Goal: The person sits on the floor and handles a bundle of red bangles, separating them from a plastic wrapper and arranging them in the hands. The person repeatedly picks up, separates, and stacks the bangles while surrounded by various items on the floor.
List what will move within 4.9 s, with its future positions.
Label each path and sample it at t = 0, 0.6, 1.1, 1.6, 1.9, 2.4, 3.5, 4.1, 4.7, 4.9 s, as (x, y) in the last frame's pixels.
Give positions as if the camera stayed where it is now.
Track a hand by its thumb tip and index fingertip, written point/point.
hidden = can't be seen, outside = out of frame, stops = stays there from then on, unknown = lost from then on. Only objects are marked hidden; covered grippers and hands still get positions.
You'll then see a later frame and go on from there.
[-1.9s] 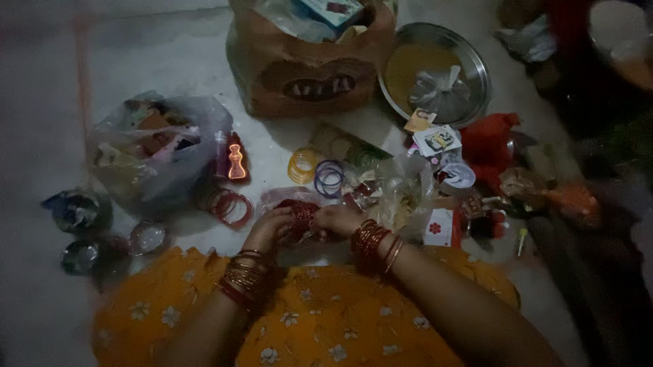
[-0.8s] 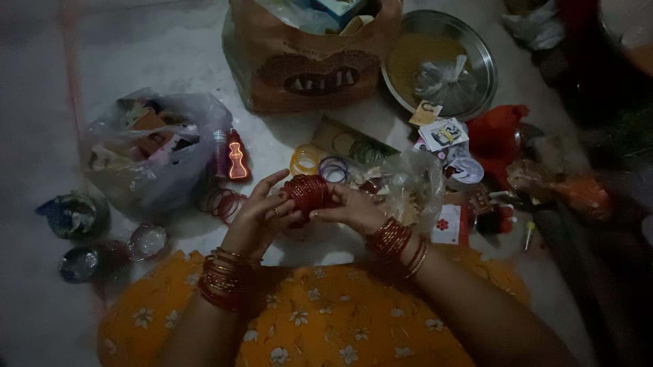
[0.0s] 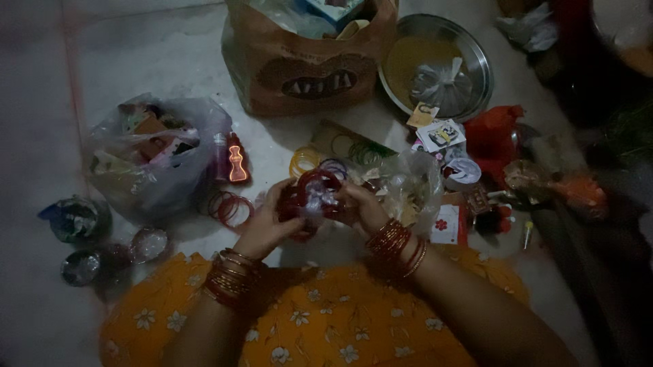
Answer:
bundle of red bangles: (310, 199) (328, 203) (331, 205) (335, 210) (336, 211) (333, 213) (315, 204) (313, 206) (302, 205) (301, 204)
thin plastic wrapper: (315, 202) (345, 203) (351, 207) hidden hidden hidden (326, 209) (315, 205) (308, 201) (308, 207)
left hand: (303, 221)/(296, 181) (313, 233)/(311, 185) (317, 239)/(314, 182) (317, 240)/(317, 186) (316, 235)/(319, 190) (316, 229)/(317, 193) (306, 217)/(305, 190) (295, 206)/(306, 199) (289, 204)/(298, 198) (288, 203)/(299, 195)
right hand: (340, 188)/(325, 181) (357, 172)/(344, 176) (352, 174)/(329, 176) (353, 175)/(330, 179) (353, 176)/(325, 178) (352, 178)/(321, 183) (334, 187)/(324, 172) (327, 193)/(324, 172) (322, 211)/(318, 191) (318, 210)/(318, 195)

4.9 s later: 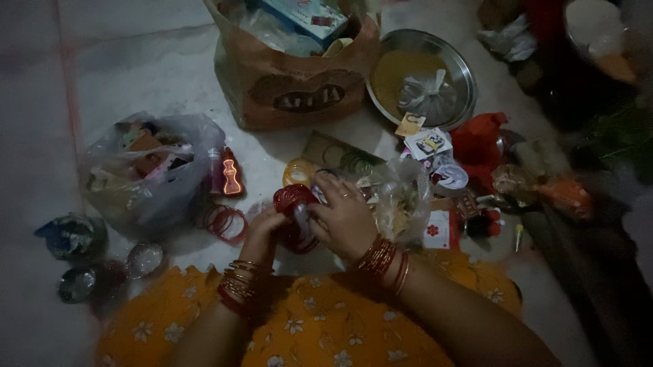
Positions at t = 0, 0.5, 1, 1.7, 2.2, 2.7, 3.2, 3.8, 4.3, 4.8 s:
bundle of red bangles: (295, 215) (295, 218) (311, 223) (300, 218) (301, 225) (289, 214) (294, 215) (296, 225) (298, 226) (301, 228)
thin plastic wrapper: (302, 217) (305, 209) (307, 212) (302, 214) (304, 208) (291, 205) (298, 216) (297, 225) (299, 217) (300, 206)
left hand: (282, 214)/(293, 206) (295, 221)/(283, 198) (297, 220)/(296, 206) (293, 217)/(286, 210) (286, 212)/(286, 203) (269, 198)/(274, 188) (272, 202)/(277, 194) (281, 206)/(288, 200) (288, 209)/(290, 188) (290, 215)/(271, 182)
right hand: (311, 220)/(311, 206) (316, 215)/(317, 210) (314, 217)/(313, 214) (307, 229)/(319, 226) (322, 204)/(326, 200) (319, 210)/(323, 208) (320, 201)/(315, 209) (305, 227)/(302, 211) (311, 219)/(314, 206) (316, 221)/(320, 208)

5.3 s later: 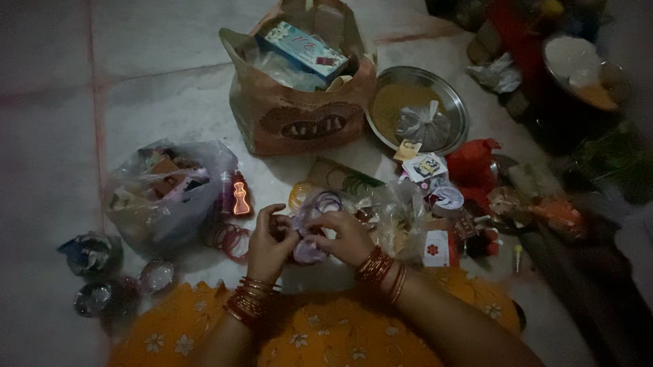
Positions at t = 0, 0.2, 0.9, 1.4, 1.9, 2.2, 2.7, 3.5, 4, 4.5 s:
bundle of red bangles: (304, 243) (305, 244) (307, 252) (300, 234) (305, 227) (308, 231) (309, 228) (303, 229) (301, 230) (297, 231)
thin plastic wrapper: (306, 229) (306, 230) (302, 229) (296, 211) (309, 203) (318, 203) (319, 203) (323, 209) stops
left hand: (295, 231)/(283, 206) (297, 232)/(284, 206) (291, 228)/(290, 220) (268, 215)/(270, 210) (277, 210)/(285, 205) (294, 223)/(290, 214) (291, 223)/(293, 207) (288, 221)/(293, 210) stops
right hand: (310, 239)/(309, 226) (310, 239)/(317, 233) (314, 239)/(312, 229) (324, 218)/(322, 216) (335, 208)/(328, 209) (333, 208)/(329, 209) (336, 206)/(327, 207) (325, 228)/(326, 207) (335, 213)/(334, 203) (319, 224)/(326, 197)

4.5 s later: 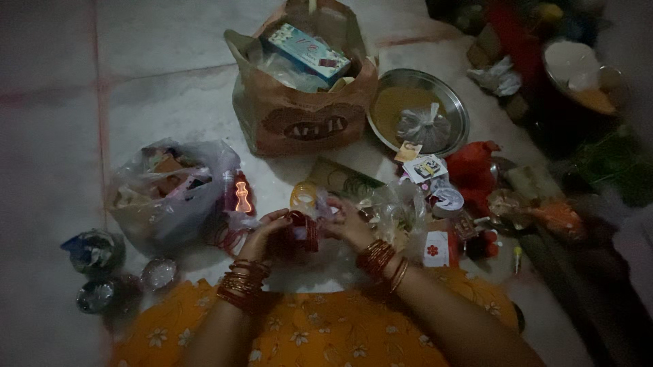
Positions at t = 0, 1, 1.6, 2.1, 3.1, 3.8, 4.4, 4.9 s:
bundle of red bangles: (299, 230) (289, 225) (271, 223) (299, 227) (308, 223) (300, 223) (332, 208) (327, 211)
thin plastic wrapper: (321, 209) (307, 220) (289, 210) (284, 214) (274, 224) (296, 213) (302, 227) (299, 225)
left hand: (288, 219)/(291, 211) (271, 213)/(277, 202) (258, 207)/(250, 195) (286, 219)/(299, 204) (298, 227)/(306, 202) (262, 209)/(261, 193) (290, 220)/(290, 207) (292, 232)/(290, 211)
right hand: (320, 224)/(328, 197) (343, 205)/(345, 193) (355, 194)/(353, 185) (319, 225)/(314, 215) (315, 234)/(319, 230) (336, 213)/(332, 216) (348, 202)/(342, 208) (332, 213)/(328, 212)

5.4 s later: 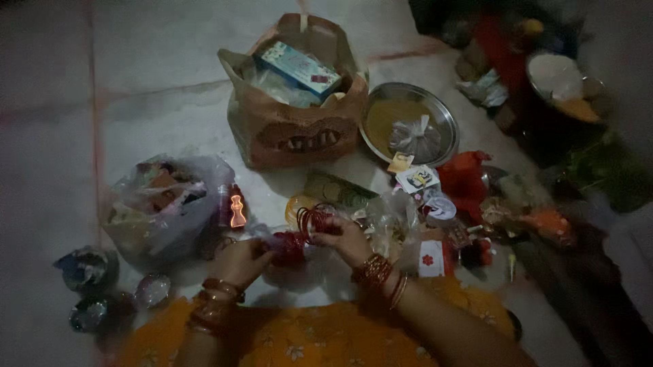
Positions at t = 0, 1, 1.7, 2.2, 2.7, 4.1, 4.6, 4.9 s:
bundle of red bangles: (318, 222) (300, 240) (292, 239) (289, 241) (290, 241) (283, 243) stops
thin plastic wrapper: (271, 242) (314, 220) stops
few thin red bangles: hidden hidden hidden (327, 231) (313, 243) (304, 219) (350, 180) (336, 187)
left hand: (273, 254)/(267, 251) (294, 258)/(290, 208) (295, 247)/(286, 207) (295, 245)/(290, 210) (289, 244)/(289, 211) (282, 237)/(285, 231) (276, 231)/(281, 221) (276, 230)/(281, 221)
right hand: (315, 236)/(316, 231) (317, 260)/(324, 201) (320, 249)/(317, 245) (328, 237)/(327, 238) (312, 257)/(313, 251) (335, 219)/(330, 208) (357, 171)/(359, 169) (350, 187)/(354, 187)

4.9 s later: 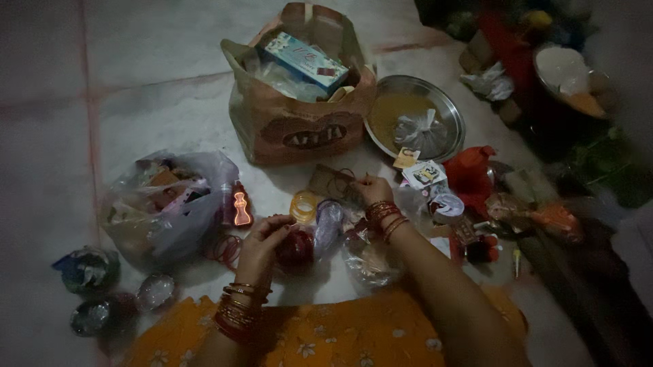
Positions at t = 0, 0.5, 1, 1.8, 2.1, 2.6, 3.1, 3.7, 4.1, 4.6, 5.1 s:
bundle of red bangles: (290, 244) (292, 244) (294, 234) (308, 242) (308, 241) (311, 243) stops
left hand: (286, 228)/(290, 218) (289, 233)/(294, 223) (285, 241)/(295, 209) (296, 251)/(312, 215) (296, 253)/(312, 215) (299, 254)/(317, 218) (298, 255)/(317, 217) (298, 252)/(318, 216) (298, 233)/(309, 214) (292, 234)/(306, 212) (295, 233)/(312, 216)
right hand: (356, 183)/(360, 183) (349, 190)/(356, 184) (338, 203)/(332, 205) (327, 251)/(326, 240) (332, 252)/(326, 241) (330, 252)/(326, 242) (330, 249)/(329, 246) (337, 229)/(329, 232) (340, 225)/(333, 230) (351, 213)/(324, 228) (327, 240)/(320, 240)

